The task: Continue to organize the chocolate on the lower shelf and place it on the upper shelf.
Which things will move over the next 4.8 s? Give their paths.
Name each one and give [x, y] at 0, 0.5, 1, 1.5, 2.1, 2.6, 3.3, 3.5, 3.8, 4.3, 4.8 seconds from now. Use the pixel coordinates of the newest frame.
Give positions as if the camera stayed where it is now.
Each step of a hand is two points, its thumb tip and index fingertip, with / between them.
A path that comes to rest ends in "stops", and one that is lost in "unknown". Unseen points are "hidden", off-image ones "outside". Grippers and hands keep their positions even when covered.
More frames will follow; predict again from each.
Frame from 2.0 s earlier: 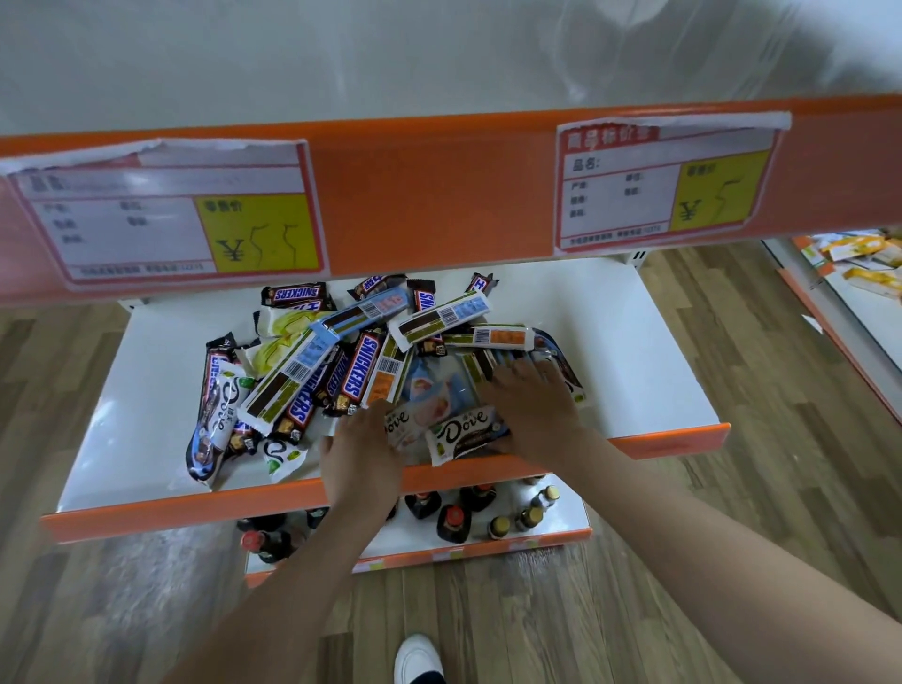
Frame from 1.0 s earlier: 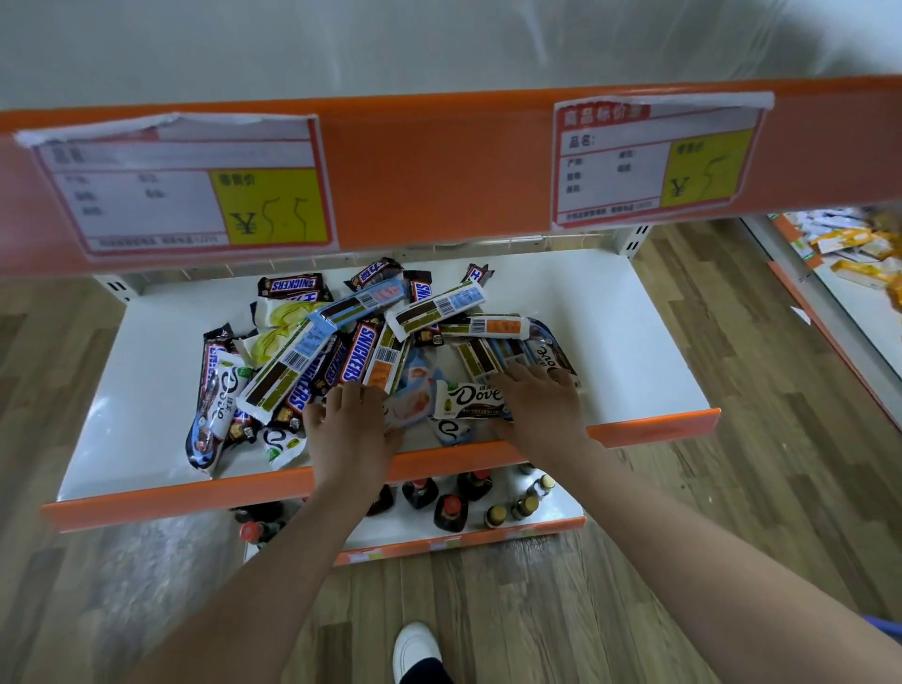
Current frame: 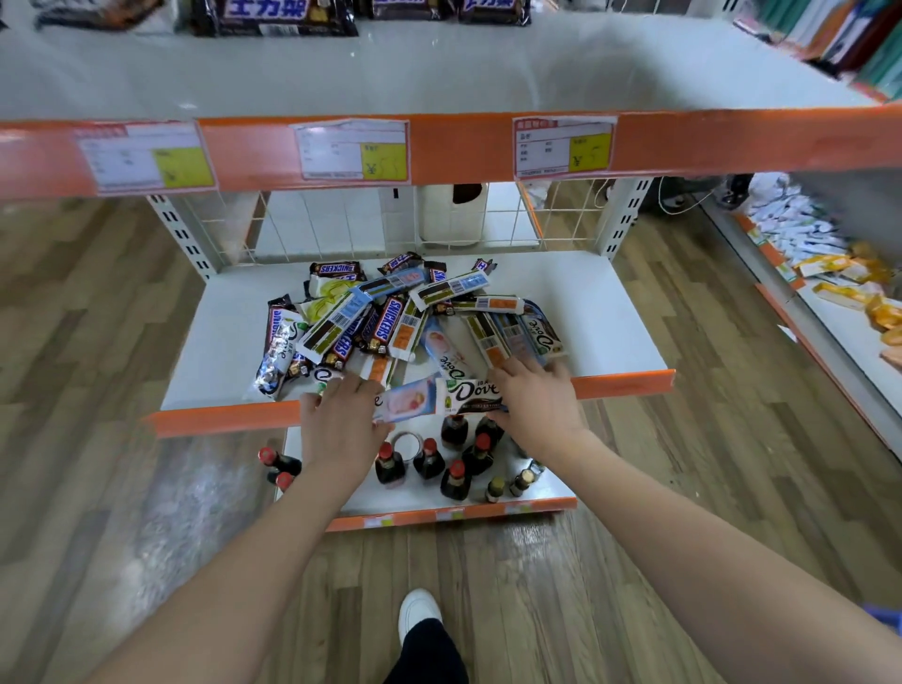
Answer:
light blue peach Dove bar: [403, 402] [383, 404] [328, 238] outside outside outside outside outside outside outside outside
white Dove chocolate bar: [472, 395] [488, 399] [492, 261] [467, 38] outside outside outside outside outside outside [47, 17]
left hand: [392, 409]/[382, 375] [347, 456]/[345, 401] [305, 319]/[288, 247] [239, 54]/outside outside [146, 14]/outside outside [92, 19]/outside [76, 4]/outside outside outside
right hand: [490, 404]/[489, 366] [518, 408]/[510, 361] [541, 252]/[530, 197] outside [450, 39]/outside outside outside outside outside outside [31, 0]/outside

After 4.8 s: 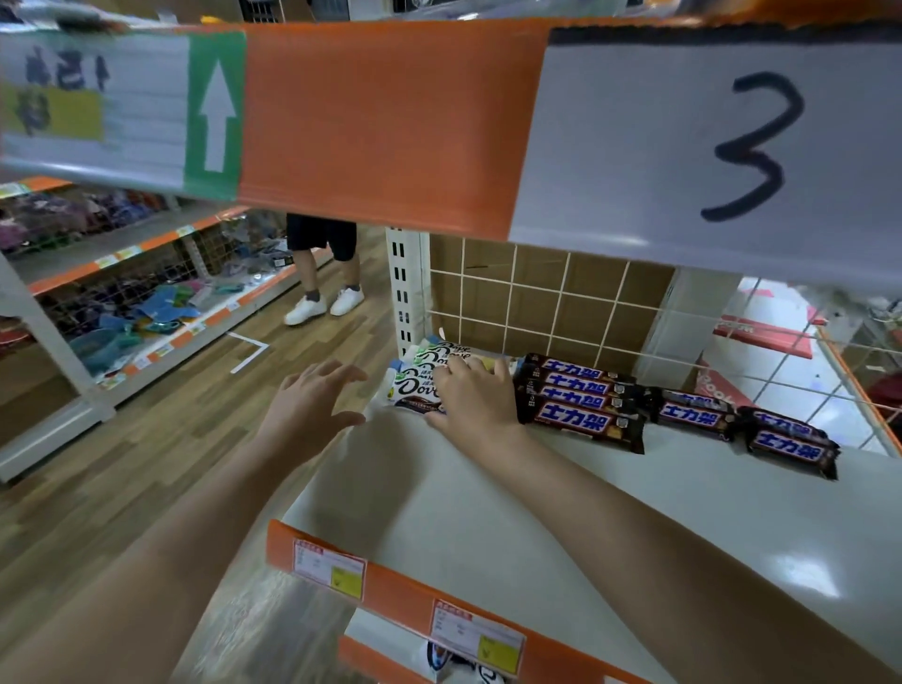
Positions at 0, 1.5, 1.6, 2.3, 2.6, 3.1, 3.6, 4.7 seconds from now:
left hand: [365, 418]/[364, 373] [645, 521]/[647, 458] [677, 552]/[681, 490] outside outside outside outside outside
right hand: [422, 405]/[436, 372] [802, 569]/[833, 503] [845, 611]/[882, 537] outside outside outside outside outside

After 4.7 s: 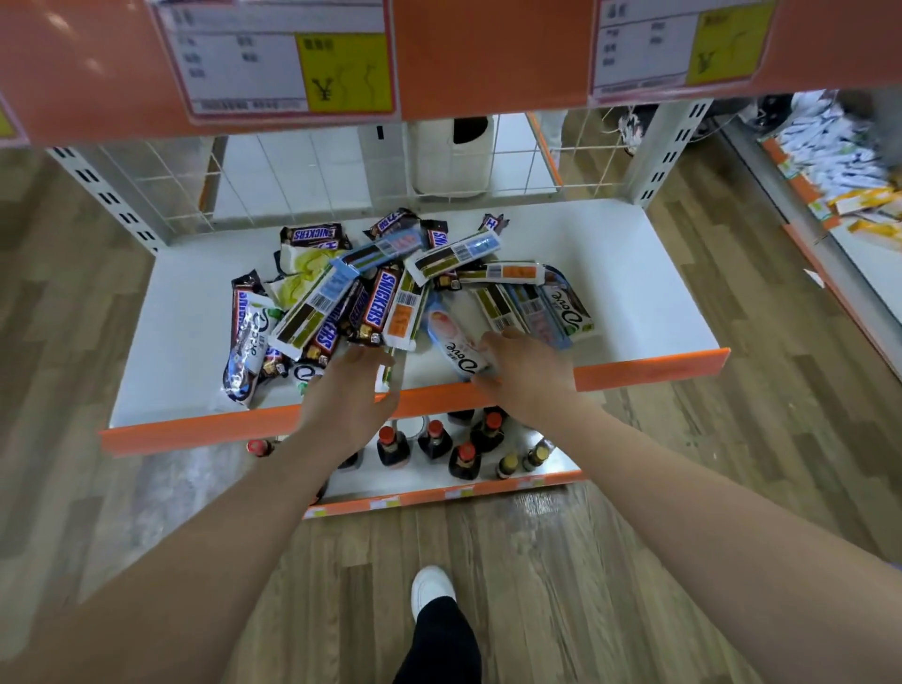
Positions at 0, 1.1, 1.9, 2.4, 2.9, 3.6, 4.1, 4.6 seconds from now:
white and brown Dove bar: [383, 375] [378, 345] [384, 336] [388, 335] [382, 345] [368, 388] [354, 418] [335, 368]
light blue and pink Dove bar: [454, 341] [444, 340] [424, 353] [430, 357] [435, 362] [455, 399] [460, 455] [511, 424]
left hand: [397, 389]/[393, 358] [359, 367]/[361, 343] [373, 364]/[356, 337] [381, 357]/[360, 335] [370, 372]/[349, 342] [352, 420]/[332, 372] [307, 506]/[287, 437] [262, 481]/[239, 369]
right hand: [473, 369]/[482, 341] [441, 350]/[456, 314] [431, 359]/[429, 315] [460, 365]/[457, 335] [477, 404]/[479, 365] [509, 432]/[507, 394] [536, 482]/[526, 442] [600, 448]/[620, 396]

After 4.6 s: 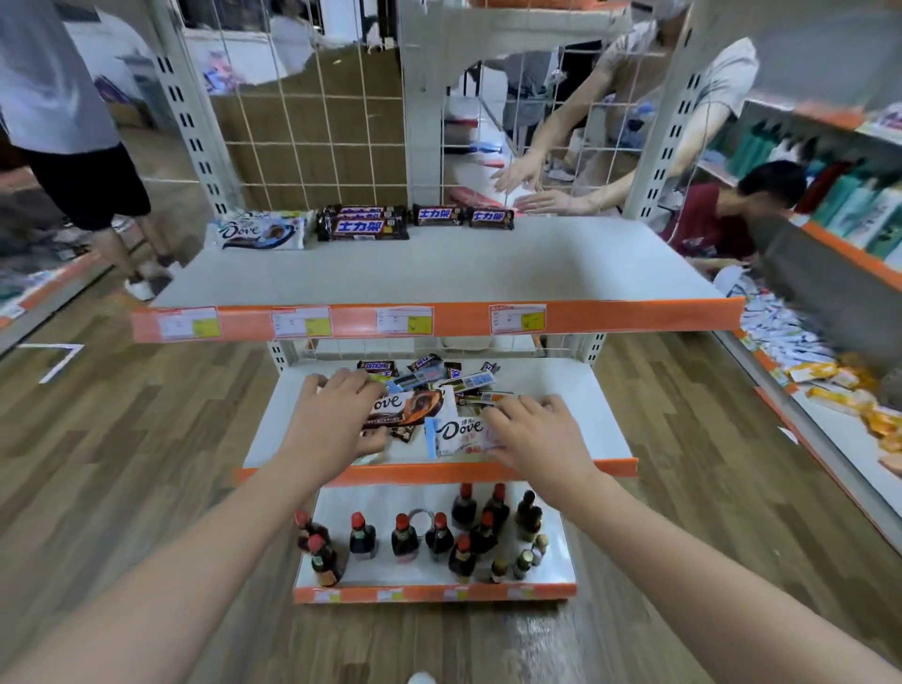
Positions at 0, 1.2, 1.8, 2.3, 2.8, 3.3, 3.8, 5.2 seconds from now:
white and brown Dove bar: [403, 408] [384, 233] [331, 230] [261, 235] [238, 231] [243, 231] [250, 229] [250, 229]
light blue and pink Dove bar: [461, 436] [444, 247] [395, 230] [320, 231] [289, 233] [290, 238] [248, 245] [245, 246]
left hand: [372, 445]/[374, 404] [357, 255]/[360, 220] [318, 245]/[322, 213] [251, 252]/[254, 219] [233, 247]/[235, 217] [238, 240]/[235, 211] [203, 255]/[201, 224] [245, 236]/[244, 205]
right hand: [496, 452]/[497, 426] [475, 274]/[479, 242] [424, 256]/[427, 224] [347, 254]/[351, 227] [314, 255]/[318, 230] [314, 257]/[318, 233] [277, 267]/[279, 240] [313, 227]/[318, 198]

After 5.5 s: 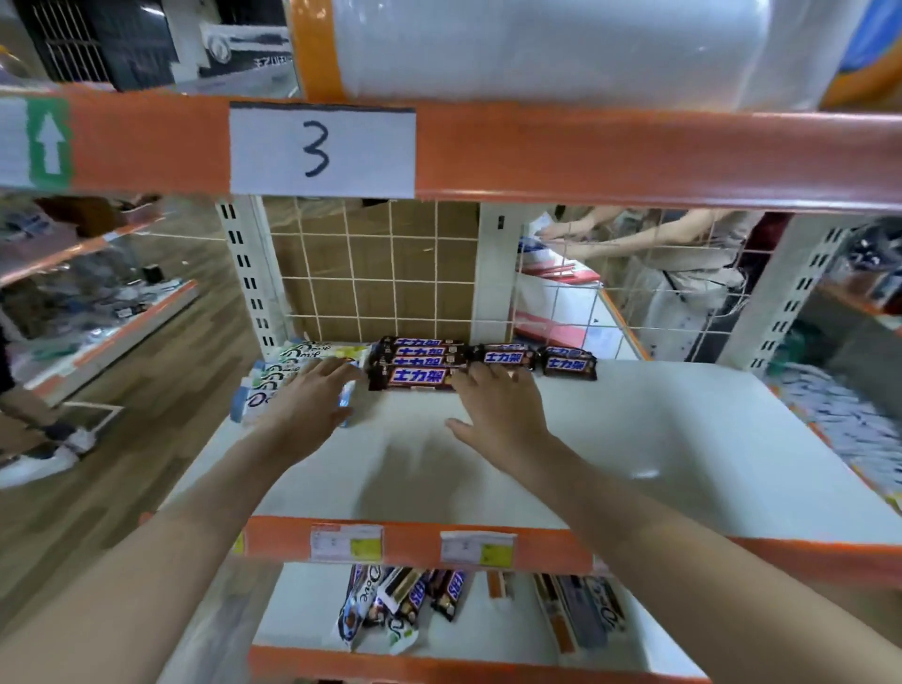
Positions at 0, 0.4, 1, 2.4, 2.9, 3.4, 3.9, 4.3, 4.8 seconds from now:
left hand: [353, 407]/[362, 370] [481, 432]/[490, 389] [547, 558]/[558, 501] outside/[396, 670] [357, 652]/[368, 617] [415, 613]/[412, 582] [418, 610]/[416, 578] [389, 640]/[398, 629] [419, 622]/[419, 623]
right hand: [442, 410]/[455, 370] [558, 492]/[582, 452] [668, 559]/[659, 511] outside [438, 677]/[433, 644] [455, 615]/[450, 580] [446, 619]/[455, 590] [479, 604]/[486, 594] [462, 618]/[487, 586]

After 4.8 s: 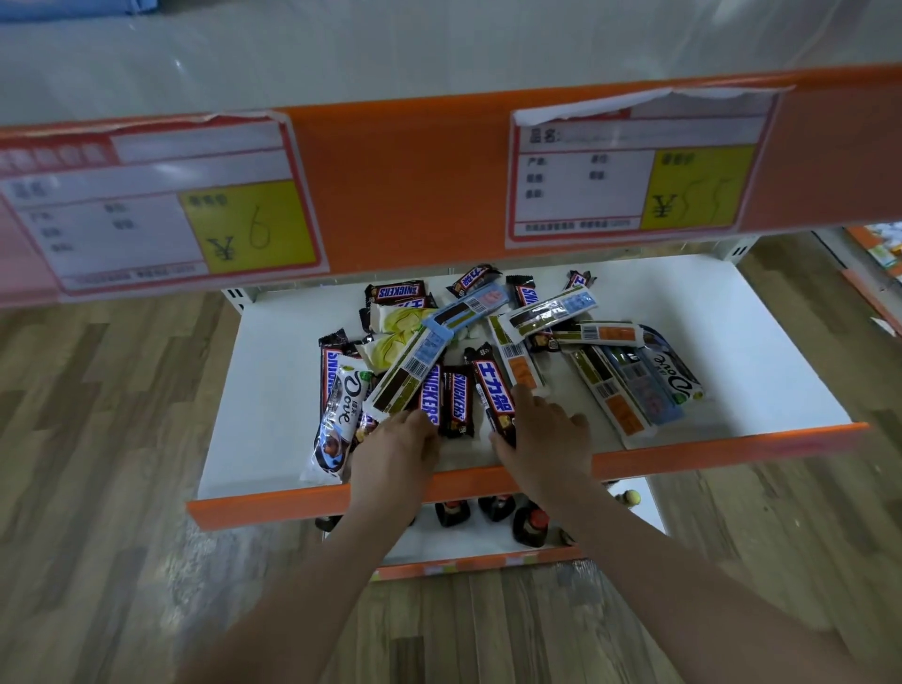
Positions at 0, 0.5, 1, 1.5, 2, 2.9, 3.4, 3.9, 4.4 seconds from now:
brown Snickers bar: [493, 392] [495, 396] [508, 394] [517, 396] [520, 398] [551, 417] [609, 520] [745, 610] outside
brown Snickers bar: [428, 398] [429, 399] [461, 420] [486, 429] [482, 429] [477, 448] [470, 537] [489, 602] [515, 449]
left hand: [431, 434]/[431, 435] [403, 434]/[399, 425] [444, 428]/[464, 372] [481, 430]/[478, 382] [459, 436]/[461, 398] [454, 453]/[456, 413] [427, 624]/[422, 564] outside unknown
right hand: [490, 419]/[517, 377] [496, 424]/[519, 392] [517, 415]/[539, 381] [528, 423]/[549, 391] [533, 407]/[542, 369] [579, 452]/[586, 414] [651, 543]/[642, 481] outside/[853, 679] outside

